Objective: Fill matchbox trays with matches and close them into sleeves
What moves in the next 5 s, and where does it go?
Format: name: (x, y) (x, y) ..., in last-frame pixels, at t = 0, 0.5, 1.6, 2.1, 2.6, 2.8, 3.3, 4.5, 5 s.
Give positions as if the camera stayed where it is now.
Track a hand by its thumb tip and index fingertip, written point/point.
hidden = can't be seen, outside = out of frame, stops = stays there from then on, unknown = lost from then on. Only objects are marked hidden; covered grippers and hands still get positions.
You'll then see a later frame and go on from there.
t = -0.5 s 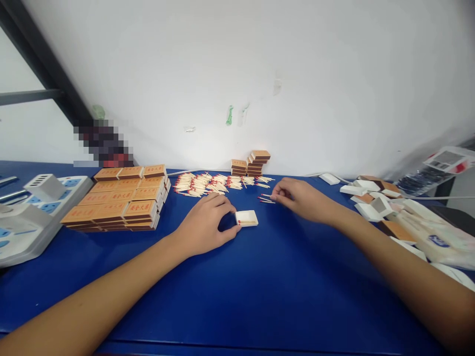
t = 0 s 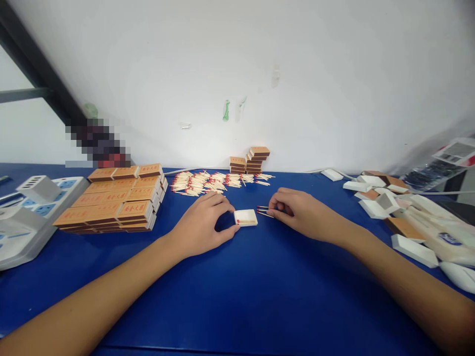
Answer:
pinch of red-tipped matches: hidden hidden (259, 185) (259, 184) (249, 199) (239, 215) hidden hidden hidden
right hand: (270, 210)/(273, 214) (270, 211)/(272, 217) (263, 184)/(264, 187) (262, 184)/(263, 186) (253, 197)/(255, 201) (245, 212)/(244, 216) (244, 183)/(247, 186) (247, 181)/(244, 182) (251, 181)/(251, 180)

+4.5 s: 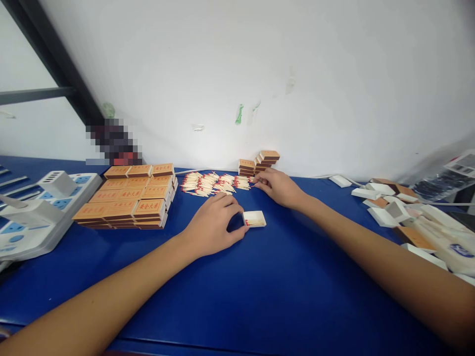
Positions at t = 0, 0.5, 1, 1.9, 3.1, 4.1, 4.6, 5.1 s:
white matchbox tray: (255, 219) (255, 219) (254, 219) (249, 211) stops
pinch of red-tipped matches: (253, 184) (256, 186) (270, 185) (267, 190) hidden hidden hidden hidden
pinch of red-tipped matches: hidden hidden hidden hidden (264, 185) (265, 183) (248, 209) hidden
left hand: (248, 226)/(245, 217) (248, 227)/(245, 217) (248, 227)/(245, 217) (242, 218)/(239, 209) stops
right hand: (257, 184)/(253, 184) (261, 183)/(260, 182) (276, 185)/(276, 188) (272, 188)/(273, 192) (270, 187)/(263, 183) (265, 194)/(267, 195) (252, 205)/(254, 211) (246, 189)/(244, 192)

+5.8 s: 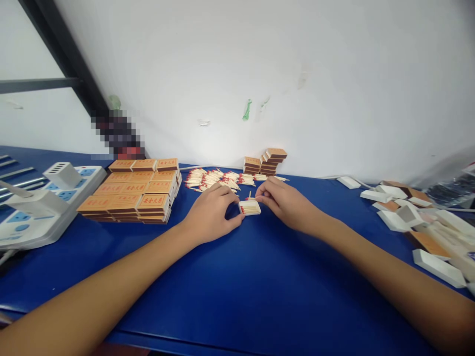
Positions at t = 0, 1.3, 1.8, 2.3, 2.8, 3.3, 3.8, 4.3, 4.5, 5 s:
white matchbox tray: (250, 208) (252, 210) (252, 210) (252, 210) (251, 209) (251, 208) (256, 212) (263, 221) (260, 215) (255, 211)
pinch of red-tipped matches: hidden hidden (248, 187) (254, 189) (256, 192) (262, 194) (261, 193) (253, 201) (258, 197) (253, 209)
left hand: (243, 214)/(239, 207) (245, 217)/(242, 208) (246, 216)/(243, 209) (245, 216)/(243, 209) (244, 215)/(242, 208) (244, 215)/(242, 207) (248, 218)/(247, 208) (253, 226)/(257, 216) (251, 221)/(254, 212) (246, 217)/(247, 209)
right hand: (258, 196)/(258, 200) (255, 188)/(257, 192) (251, 186)/(253, 190) (261, 187)/(261, 191) (261, 190)/(262, 194) (268, 191)/(274, 200) (261, 191)/(276, 203) (255, 199)/(262, 210) (260, 196)/(270, 207) (260, 206)/(263, 213)

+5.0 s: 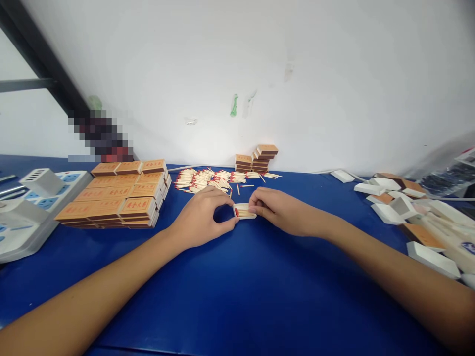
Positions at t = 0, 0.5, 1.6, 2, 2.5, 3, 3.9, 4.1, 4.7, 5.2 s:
white matchbox tray: (245, 212) (248, 214) (244, 211) (246, 212) (248, 214) (247, 213) (246, 213) (249, 216) stops
pinch of red-tipped matches: (248, 186) (245, 187) (242, 211) hidden hidden hidden hidden hidden hidden hidden
pinch of red-tipped matches: hidden hidden hidden (263, 179) (264, 177) (269, 178) (245, 210) hidden hidden hidden
left hand: (237, 218)/(238, 210) (240, 221)/(242, 211) (237, 218)/(236, 210) (239, 220)/(239, 211) (240, 222)/(240, 212) (240, 221)/(240, 211) (239, 220)/(238, 212) (242, 223)/(242, 214) (245, 228)/(243, 221) (243, 226)/(242, 217)
right hand: (250, 206)/(255, 213) (252, 187)/(252, 186) (246, 207)/(250, 211) (264, 179)/(270, 183) (262, 180)/(269, 182) (273, 179)/(273, 180) (246, 209)/(253, 211) (243, 201)/(247, 203) (252, 184)/(255, 187) (260, 188)/(262, 191)

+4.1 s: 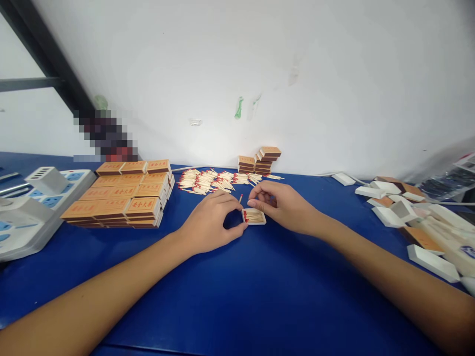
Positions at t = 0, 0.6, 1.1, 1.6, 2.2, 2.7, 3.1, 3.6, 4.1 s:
pinch of red-tipped matches: hidden (251, 183) (256, 190) (252, 210) hidden hidden hidden hidden hidden
pinch of red-tipped matches: hidden hidden hidden hidden hidden (255, 184) (252, 186) (258, 189) (248, 210)
right hand: (248, 202)/(252, 204) (256, 185)/(258, 188) (263, 189)/(265, 192) (259, 205)/(264, 210) (256, 183)/(260, 184) (262, 184)/(259, 185) (256, 185)/(259, 187) (265, 187)/(266, 192) (251, 207)/(255, 211)

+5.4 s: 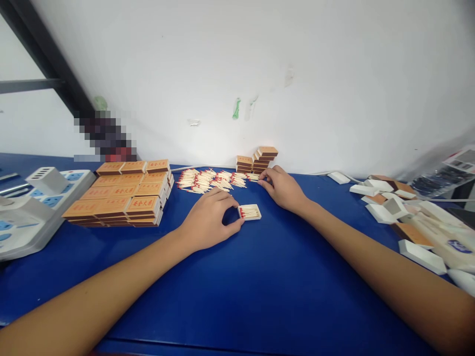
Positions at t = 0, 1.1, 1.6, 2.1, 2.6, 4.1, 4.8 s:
pinch of red-tipped matches: hidden hidden (243, 187) (246, 194) (253, 211) hidden hidden
right hand: (260, 181)/(260, 181) (248, 194)/(249, 196) (243, 186)/(247, 188) (253, 194)/(256, 198) (263, 210)/(264, 214) (245, 180)/(244, 179) (245, 190)/(243, 191)

